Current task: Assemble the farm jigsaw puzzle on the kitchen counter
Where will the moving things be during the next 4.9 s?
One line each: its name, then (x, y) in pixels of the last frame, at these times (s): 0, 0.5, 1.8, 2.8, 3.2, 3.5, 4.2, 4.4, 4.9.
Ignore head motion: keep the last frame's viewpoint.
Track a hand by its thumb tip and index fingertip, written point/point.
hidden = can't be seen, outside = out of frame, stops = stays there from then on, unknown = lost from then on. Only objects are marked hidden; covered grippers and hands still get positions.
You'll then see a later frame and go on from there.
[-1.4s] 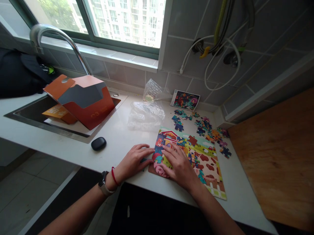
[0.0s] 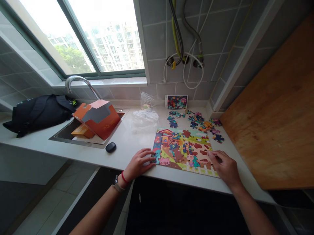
left hand: (154, 162)/(156, 160) (153, 163)/(155, 159) (152, 162)/(154, 159) (151, 162)/(154, 158) (151, 163)/(154, 157) (151, 163)/(153, 157) (151, 162)/(153, 153) (152, 164)/(153, 151) (152, 160)/(153, 150)
right hand: (210, 153)/(207, 154) (206, 152)/(206, 154) (205, 152)/(206, 153) (159, 145)/(157, 138) (159, 145)/(156, 139) (159, 145)/(156, 140) (158, 145)/(155, 139) (161, 139)/(156, 132) (221, 151)/(212, 148)

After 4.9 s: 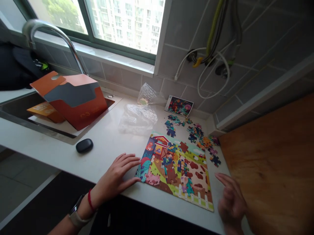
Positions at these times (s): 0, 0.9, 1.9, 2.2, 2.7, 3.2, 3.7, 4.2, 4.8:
dark blue puzzle piece: (169, 125) (169, 125) (168, 124) (170, 122) (170, 133) (175, 145) (192, 138) (192, 138) (187, 140)
left hand: (138, 177)/(142, 163) (164, 145)/(167, 140) (172, 124)/(171, 120) (173, 121)/(171, 119) (169, 135)/(165, 137) (176, 147)/(170, 148) (170, 146)/(169, 145) (169, 152)/(172, 148) (170, 154)/(172, 151)
right hand: (228, 187)/(213, 177) (234, 183)/(215, 182) (225, 179)/(210, 180) (229, 177)/(213, 179) (187, 139)/(184, 138) (180, 144)/(179, 138) (197, 136)/(195, 133) (203, 135)/(203, 132) (196, 137)/(193, 136)

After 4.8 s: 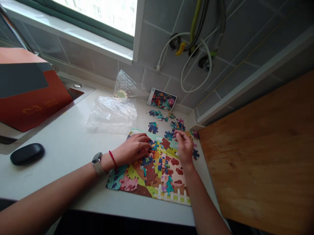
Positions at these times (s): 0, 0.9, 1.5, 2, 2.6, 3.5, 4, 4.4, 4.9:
brown-backed joined puzzle pieces: (150, 171) (150, 171) (150, 171) (147, 167) (140, 161) (138, 162) stops
left hand: (150, 152)/(153, 149) (148, 144)/(151, 144) (150, 146)/(153, 146) (141, 128)/(145, 128) (126, 161)/(132, 151) (124, 165)/(133, 152) stops
right hand: (178, 133)/(175, 131) (154, 152)/(151, 142) (158, 146)/(154, 140) (150, 178)/(144, 167) (141, 168)/(138, 156) (139, 169)/(135, 157) (135, 173)/(133, 162) stops

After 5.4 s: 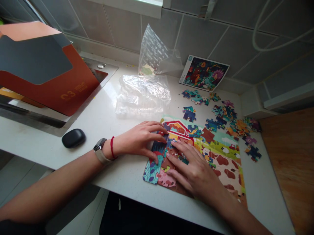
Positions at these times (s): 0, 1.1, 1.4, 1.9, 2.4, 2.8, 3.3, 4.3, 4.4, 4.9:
left hand: (159, 161)/(167, 144) (159, 161)/(168, 144) (158, 162)/(168, 144) (159, 165)/(168, 144) (162, 140)/(165, 139) (162, 137)/(163, 139) (162, 137)/(163, 139) (160, 134)/(161, 135) stops
right hand: (170, 168)/(166, 156) (176, 169)/(169, 161) (181, 167)/(171, 163) (205, 141)/(200, 137) (193, 145)/(187, 140) (186, 151)/(180, 146) (184, 152)/(179, 147) (224, 117)/(224, 110) (220, 118)/(221, 110) (219, 115)/(223, 110)

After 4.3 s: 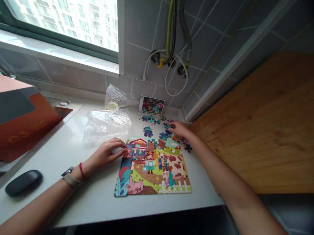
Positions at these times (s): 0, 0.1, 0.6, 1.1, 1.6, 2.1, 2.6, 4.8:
left hand: (125, 150)/(127, 151) (125, 149)/(126, 150) (125, 148)/(125, 151) (133, 157)/(135, 154) (142, 160)/(148, 149) (147, 154)/(151, 149) (157, 143)/(158, 144) (144, 129)/(140, 129)
right hand: (168, 129)/(168, 125) (167, 131)/(167, 125) (166, 129)/(168, 125) (187, 171)/(188, 161) (201, 188)/(195, 184) (201, 188)/(197, 185) (201, 188)/(198, 185) (178, 156)/(172, 154)

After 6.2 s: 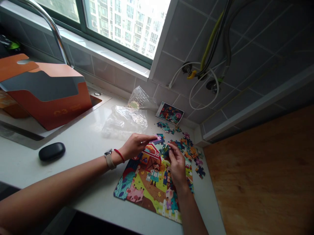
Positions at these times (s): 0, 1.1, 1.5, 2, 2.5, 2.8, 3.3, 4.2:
dark green puzzle piece: (165, 151) (160, 150) (161, 148) (155, 175) hidden hidden hidden hidden
purple puzzle piece: (156, 140) (156, 141) (154, 142) (154, 138) (153, 138) (158, 141) (160, 147) hidden
left hand: (150, 141)/(158, 138) (157, 151)/(158, 147) (157, 148)/(155, 146) (156, 140)/(155, 140) (157, 142)/(155, 133) (159, 143)/(157, 143) (161, 149)/(160, 150) (159, 151)/(158, 148)
right hand: (169, 149)/(167, 144) (164, 150)/(165, 147) (166, 150)/(167, 145) (154, 163)/(155, 161) unknown

